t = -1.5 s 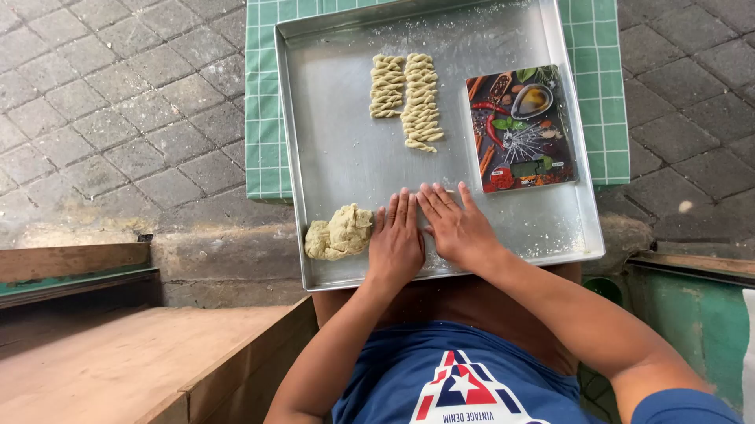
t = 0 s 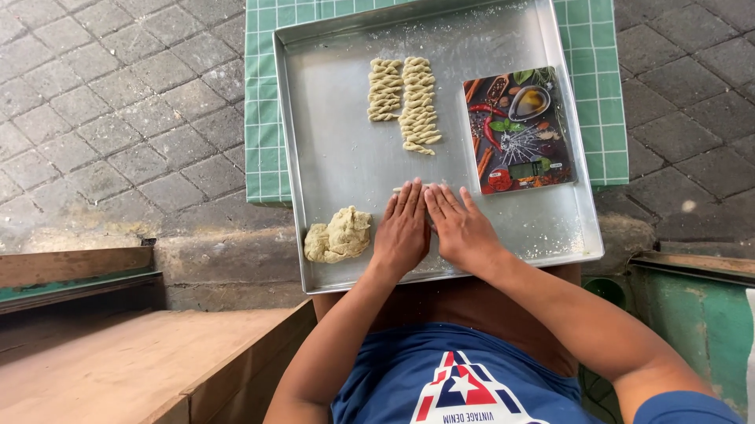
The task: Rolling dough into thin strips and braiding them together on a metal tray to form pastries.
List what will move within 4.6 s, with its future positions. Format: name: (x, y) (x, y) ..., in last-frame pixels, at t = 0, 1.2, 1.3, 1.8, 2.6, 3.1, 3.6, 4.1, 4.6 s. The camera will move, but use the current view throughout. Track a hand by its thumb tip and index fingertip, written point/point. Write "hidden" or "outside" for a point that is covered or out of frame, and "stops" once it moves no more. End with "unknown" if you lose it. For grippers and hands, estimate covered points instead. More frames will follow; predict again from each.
left hand: (426, 227)/(425, 189) (424, 222)/(422, 187) (424, 212)/(421, 177) (430, 222)/(419, 190) (417, 223)/(412, 185) (418, 211)/(414, 176) (424, 218)/(419, 183) (421, 212)/(419, 178) (423, 237)/(425, 202)
right hand: (435, 227)/(428, 194) (437, 216)/(430, 188) (435, 207)/(430, 177) (431, 213)/(431, 183) (425, 216)/(422, 186) (425, 209)/(421, 180) (432, 212)/(428, 184) (432, 210)/(427, 179) (432, 229)/(432, 199)

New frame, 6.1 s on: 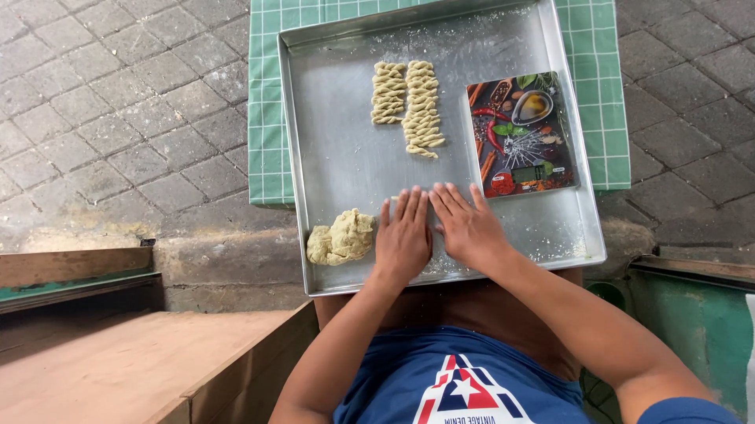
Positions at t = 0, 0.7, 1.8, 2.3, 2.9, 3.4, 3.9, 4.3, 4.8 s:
thin dough strip: (427, 196) hidden (424, 189) (425, 205) (423, 221) stops
left hand: (429, 229)/(425, 195) (422, 232)/(419, 194) (409, 201)/(405, 201) (428, 213)/(433, 214) (422, 219)/(421, 217) (422, 219)/(420, 217) (424, 229)/(419, 223) (421, 229)/(416, 222) (425, 227)/(419, 217)
right hand: (439, 227)/(432, 194) (437, 227)/(422, 199) (436, 197)/(445, 198) (428, 209)/(430, 203) (430, 224)/(431, 214) (431, 219)/(431, 216) (438, 214)/(436, 217) (433, 222)/(431, 214) (435, 215)/(437, 213)

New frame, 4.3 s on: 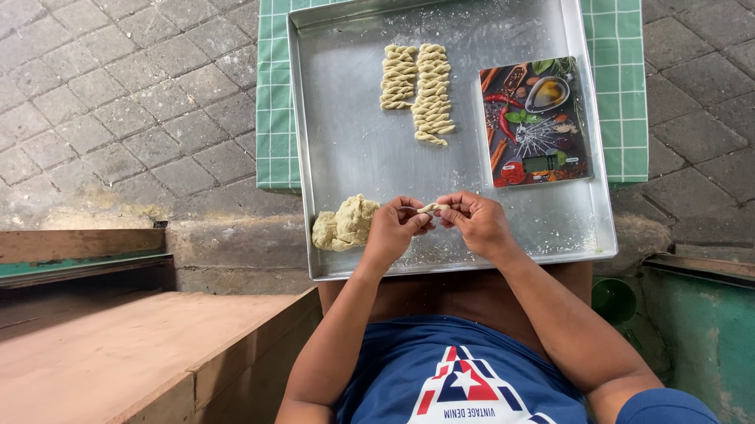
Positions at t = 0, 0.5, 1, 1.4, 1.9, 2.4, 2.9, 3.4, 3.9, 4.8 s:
thin dough strip: (429, 208) (433, 208) (434, 206) (429, 207) (433, 209) (433, 207) (438, 208) (434, 206) (432, 207) (397, 115)
left hand: (428, 216)/(423, 209) (432, 214)/(427, 203) (427, 212)/(425, 207) (428, 211)/(424, 207) (431, 218)/(423, 209) (430, 215)/(425, 206) (435, 218)/(435, 203) (429, 214)/(429, 203) (424, 209)/(424, 201) (378, 119)/(385, 121)
right hand: (441, 209)/(439, 201) (443, 202)/(445, 200) (446, 200)/(445, 198) (442, 202)/(442, 202) (443, 202)/(442, 201) (446, 200)/(444, 200) (442, 206)/(443, 200) (445, 202)/(445, 199) (438, 213)/(438, 205) (408, 107)/(410, 112)

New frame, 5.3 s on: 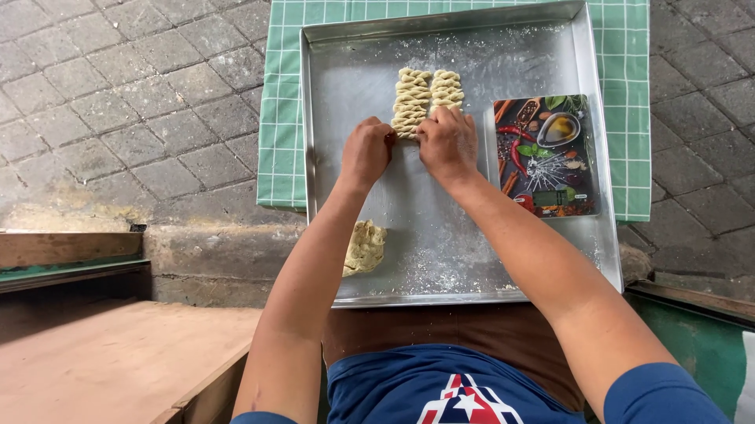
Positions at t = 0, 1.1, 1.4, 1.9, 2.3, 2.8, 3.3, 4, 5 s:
small dough piece: hidden hidden hidden hidden hidden (382, 232) (436, 244) (432, 249) (524, 194)
left hand: (389, 137)/(390, 141) (394, 135)/(392, 137) (388, 139)/(391, 139) (394, 142)/(389, 134) (394, 272)/(368, 213) (379, 252)/(371, 226) (414, 251)/(392, 211) (433, 250)/(432, 248) (403, 247)/(401, 240)
right hand: (419, 132)/(424, 136) (428, 143)/(415, 138) (417, 146)/(423, 141) (415, 151)/(417, 139) (379, 241)/(374, 229) (385, 241)/(382, 235) (440, 248)/(438, 238) (430, 259)/(433, 242) (513, 197)/(522, 190)

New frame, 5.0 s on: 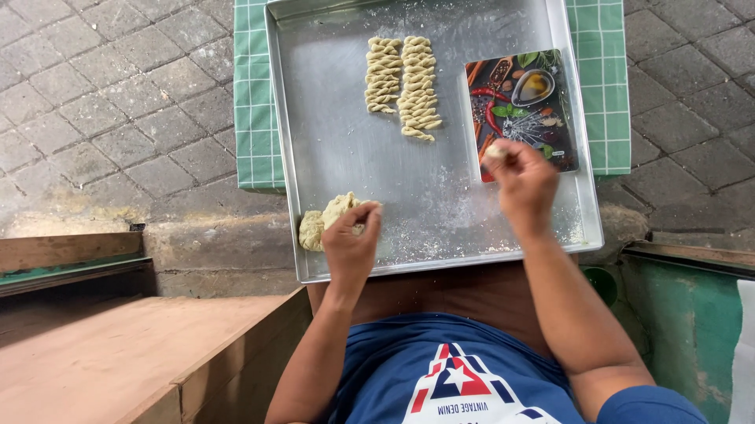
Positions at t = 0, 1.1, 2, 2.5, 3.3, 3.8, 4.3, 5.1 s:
small dough piece: (495, 152) (527, 127) (527, 127) (527, 127) (527, 127) (527, 127) (527, 127) (430, 214)
left hand: (378, 213)/(376, 207) (342, 208)/(341, 198) (374, 223)/(371, 207) (340, 214)/(336, 210) (413, 241)/(418, 236) (421, 242)/(422, 241) (337, 209)/(336, 210) (437, 227)/(428, 207)
right hand: (484, 155)/(493, 148) (591, 132)/(584, 124) (559, 111)/(569, 101) (534, 135)/(541, 127) (420, 236)/(418, 229) (421, 238)/(424, 229) (541, 129)/(545, 124) (433, 223)/(436, 201)

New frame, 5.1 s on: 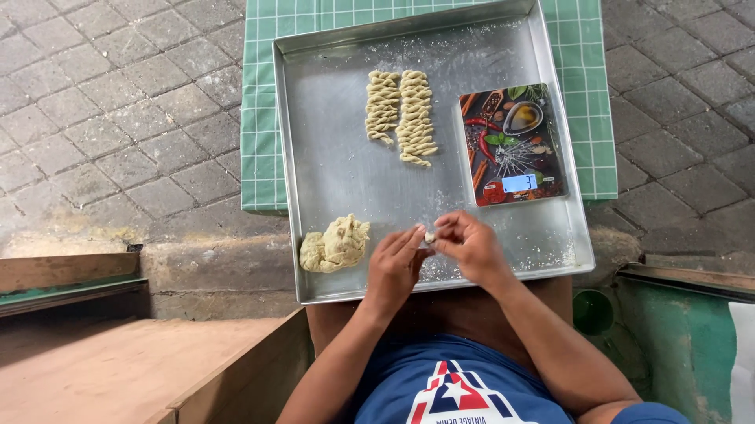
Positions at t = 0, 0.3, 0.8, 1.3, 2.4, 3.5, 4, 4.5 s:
left hand: (435, 249)/(426, 230) (433, 249)/(427, 230) (420, 243)/(419, 245) (426, 251)/(434, 242) (426, 245)/(426, 242) (435, 252)/(431, 236) (429, 246)/(428, 238) (423, 245)/(424, 244)
right hand: (431, 245)/(434, 224) (423, 247)/(431, 227) (427, 244)/(425, 229) (428, 244)/(425, 251) (426, 236)/(417, 237) (423, 237)/(427, 260) (423, 243)/(425, 263) (419, 241)/(420, 267)

